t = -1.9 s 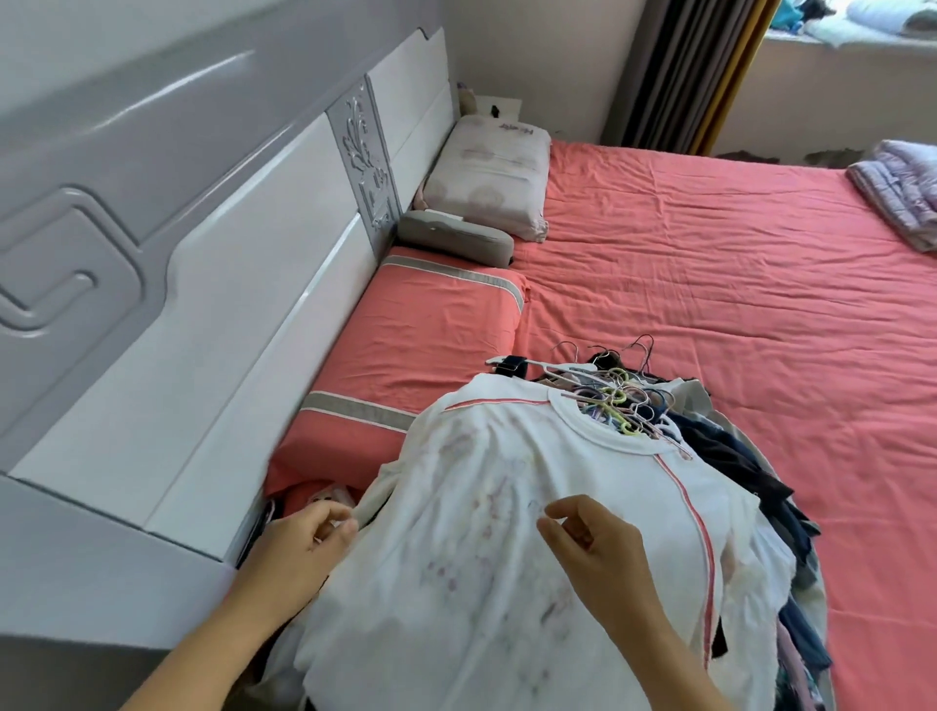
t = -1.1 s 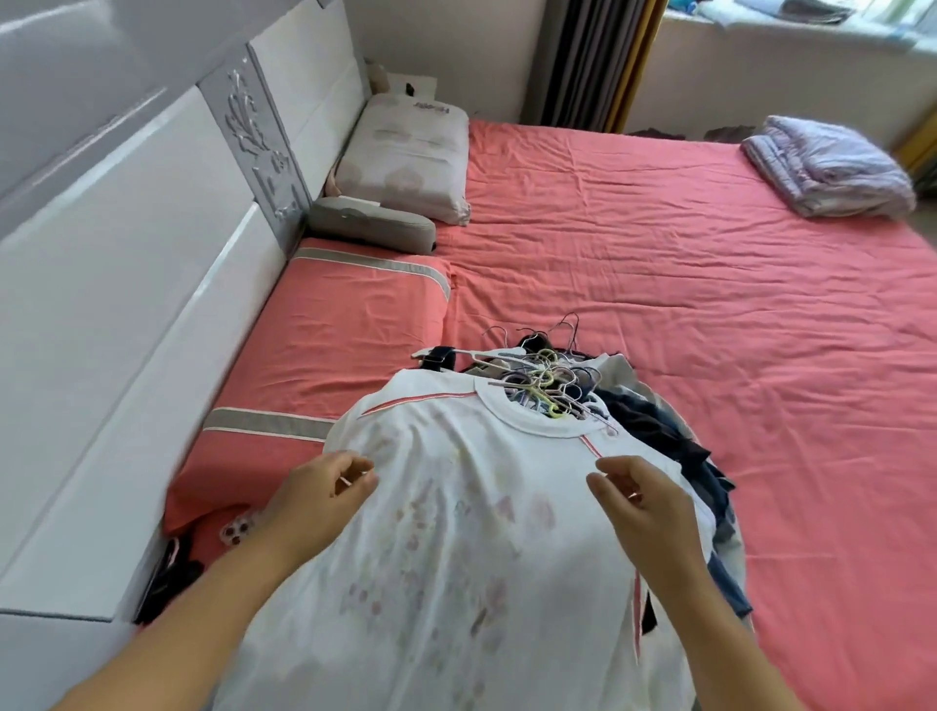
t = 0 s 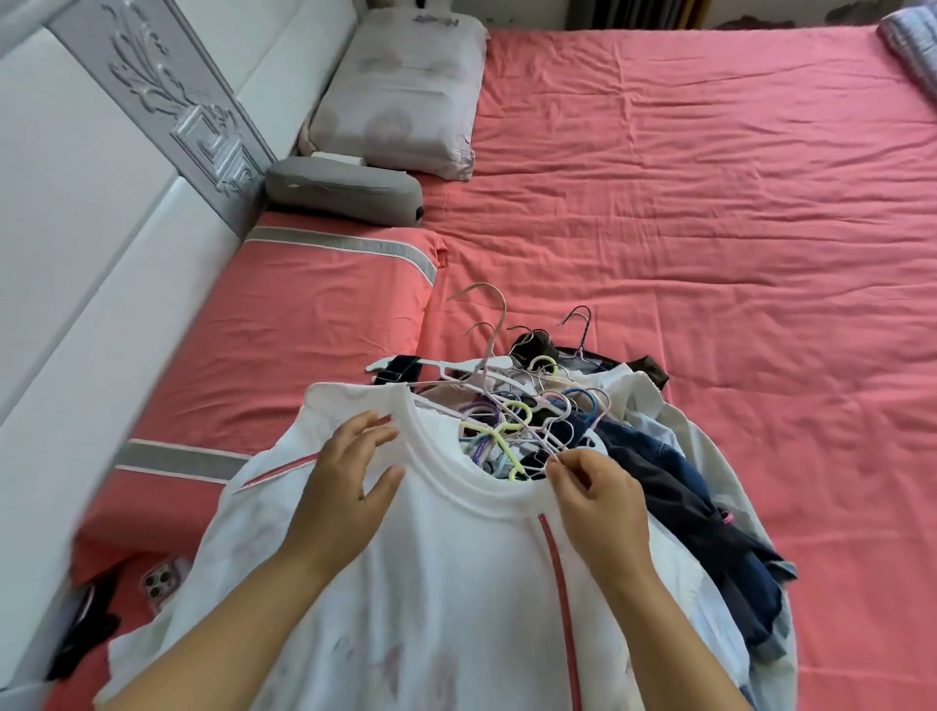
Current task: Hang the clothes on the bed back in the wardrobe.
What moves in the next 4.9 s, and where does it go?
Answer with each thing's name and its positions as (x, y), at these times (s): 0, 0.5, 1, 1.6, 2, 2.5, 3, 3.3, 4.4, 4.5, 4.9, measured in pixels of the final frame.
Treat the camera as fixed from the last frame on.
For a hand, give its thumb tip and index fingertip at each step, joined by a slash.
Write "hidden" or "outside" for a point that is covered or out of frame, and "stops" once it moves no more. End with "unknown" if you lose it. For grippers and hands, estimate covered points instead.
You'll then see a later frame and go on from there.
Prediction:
white red-striped long-sleeve shirt on hanger: (439, 608) (362, 595) outside outside hidden hidden hidden hidden hidden hidden hidden
left hand: (398, 466)/(401, 430) outside unknown
right hand: (554, 462)/(549, 472) (341, 505)/(340, 511) unknown

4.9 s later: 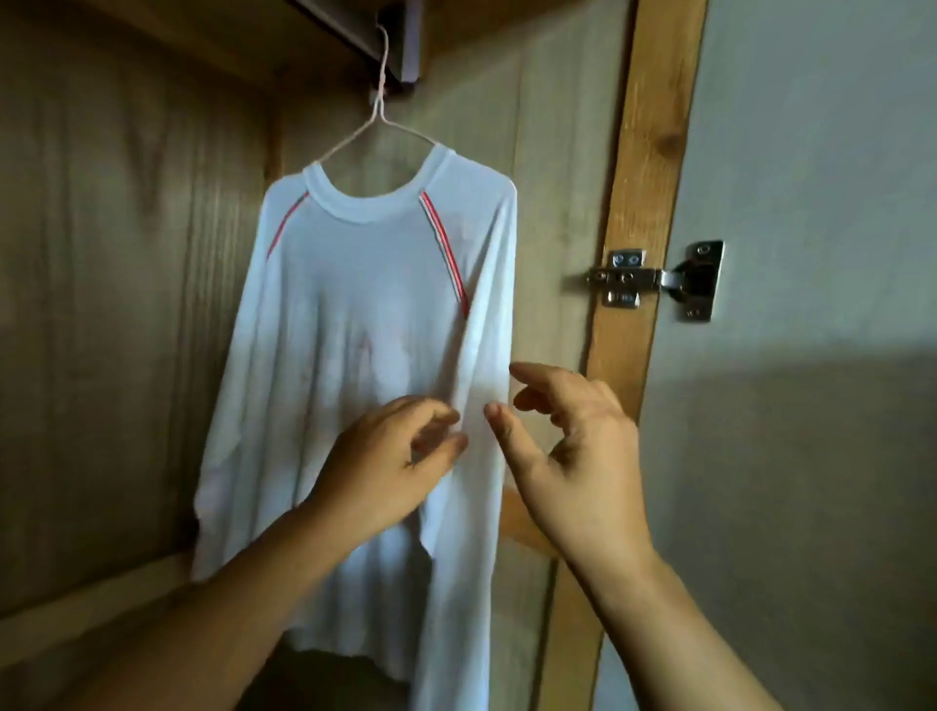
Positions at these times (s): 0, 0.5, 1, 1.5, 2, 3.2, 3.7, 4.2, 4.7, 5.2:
left hand: (465, 435)/(459, 421) outside unknown
right hand: (491, 402)/(502, 365) outside unknown

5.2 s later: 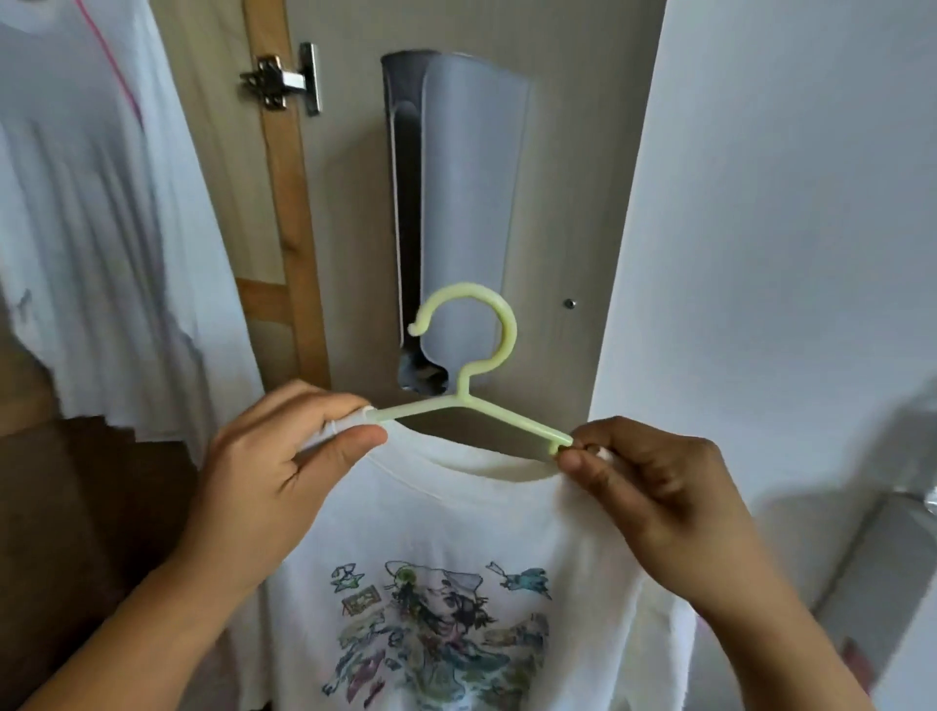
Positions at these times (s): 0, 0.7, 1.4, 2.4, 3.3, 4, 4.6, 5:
white cartoon-print T-shirt on green hanger: (461, 616) (283, 576) (133, 328) (87, 83) (79, 156) (79, 156) hidden hidden
left hand: (375, 425)/(367, 413) (179, 378)/(208, 369) outside outside outside/(36, 70) (268, 450)/(298, 433) outside outside
right hand: (569, 453)/(562, 461) (277, 382)/(261, 383) (105, 139)/(114, 136) outside outside (281, 486)/(278, 486) outside outside

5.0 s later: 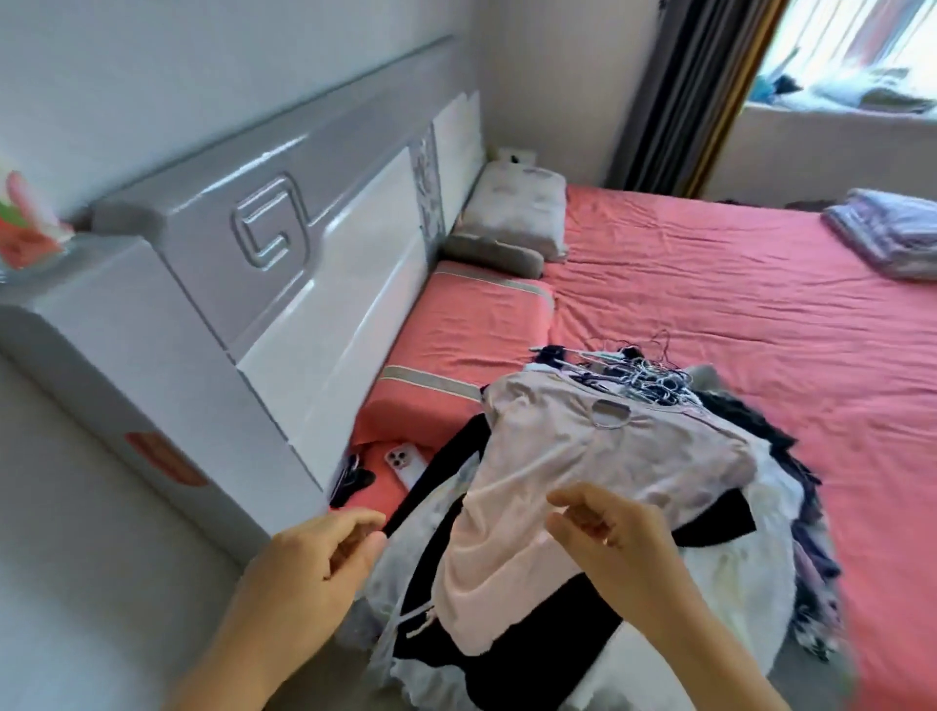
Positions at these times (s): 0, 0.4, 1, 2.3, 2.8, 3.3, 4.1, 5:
pink keyhole top on purple hanger: (549, 484) (549, 484) (549, 484) (575, 468) (593, 462) (533, 474) outside hidden
left hand: (392, 539)/(399, 535) (568, 405)/(566, 410) (613, 388)/(617, 389) (480, 392)/(489, 385) (495, 373)/(505, 370) (417, 361)/(352, 305) unknown
right hand: (544, 523)/(543, 514) (663, 446)/(666, 432) (693, 415)/(695, 421) (703, 350)/(690, 355) (721, 332)/(710, 344) (638, 309)/(649, 303) (62, 429)/(72, 468) unknown

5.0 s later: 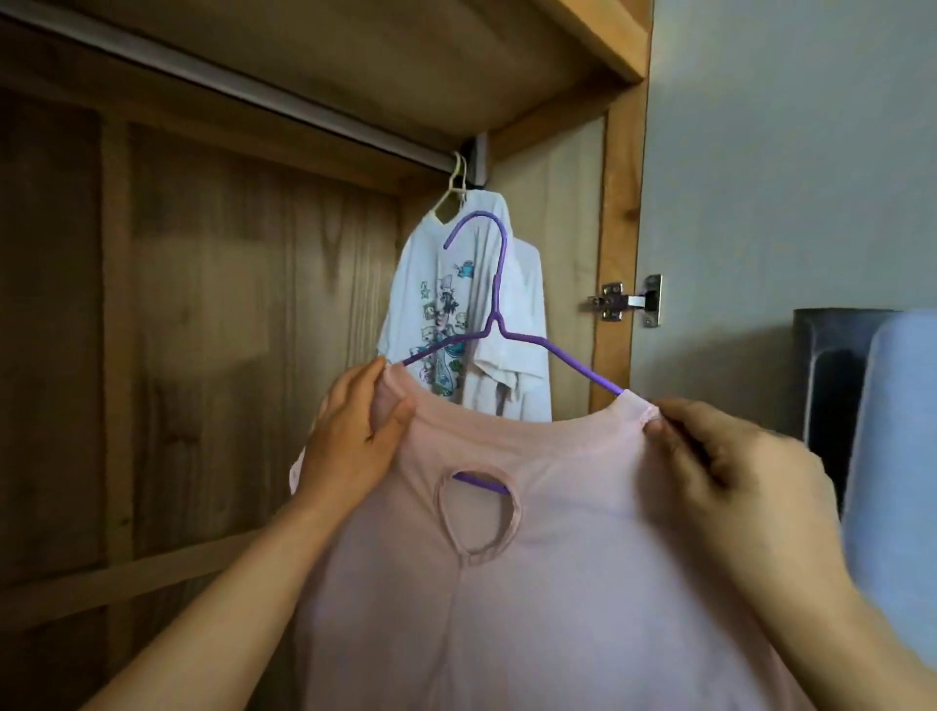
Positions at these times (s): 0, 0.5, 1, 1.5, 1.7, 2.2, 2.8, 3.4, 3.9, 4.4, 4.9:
pink keyhole top on purple hanger: (527, 601) (470, 376) (480, 321) (484, 333) (475, 334) stops
left hand: (409, 399)/(383, 360) (406, 313)/(401, 305) (423, 275)/(422, 276) (431, 283)/(430, 286) (442, 284)/(441, 287) (488, 386)/(494, 370) outside unknown
right hand: (658, 420)/(644, 420) (518, 236)/(516, 229) (510, 189)/(510, 186) (510, 212)/(509, 210) (502, 219)/(514, 202) (514, 377)/(526, 364) outside unknown

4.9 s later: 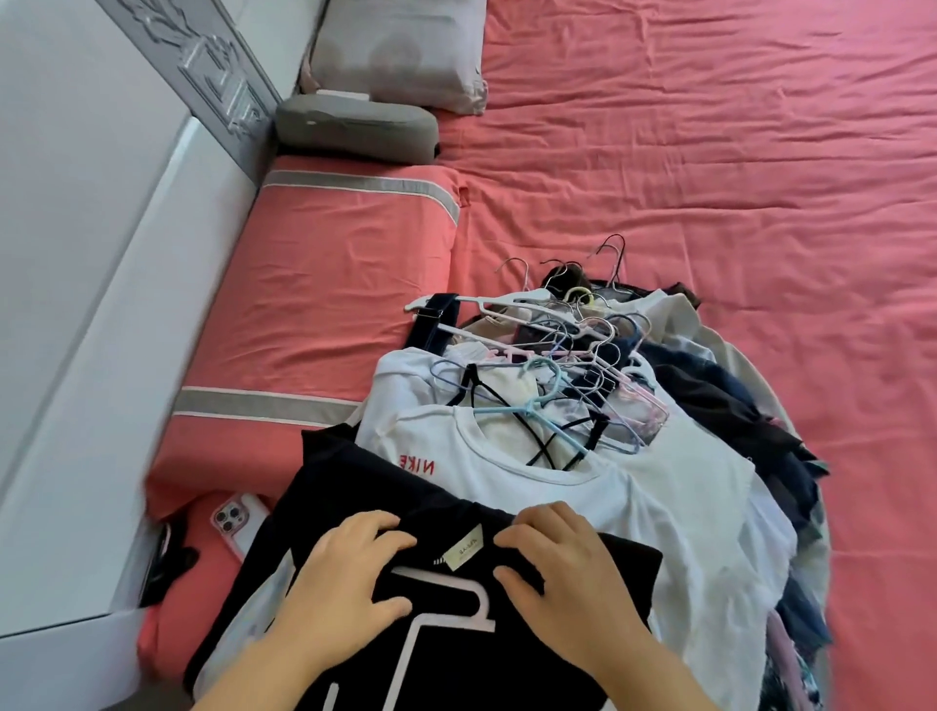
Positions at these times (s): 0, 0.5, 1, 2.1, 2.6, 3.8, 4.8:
black T-shirt on pale pink hanger: (454, 645) (426, 628) (342, 638) hidden hidden hidden hidden
left hand: (410, 627)/(415, 554) (392, 521)/(407, 498) (198, 529)/(170, 512) unknown
right hand: (497, 569)/(494, 547) (478, 586)/(495, 518) (417, 534)/(418, 534) unknown

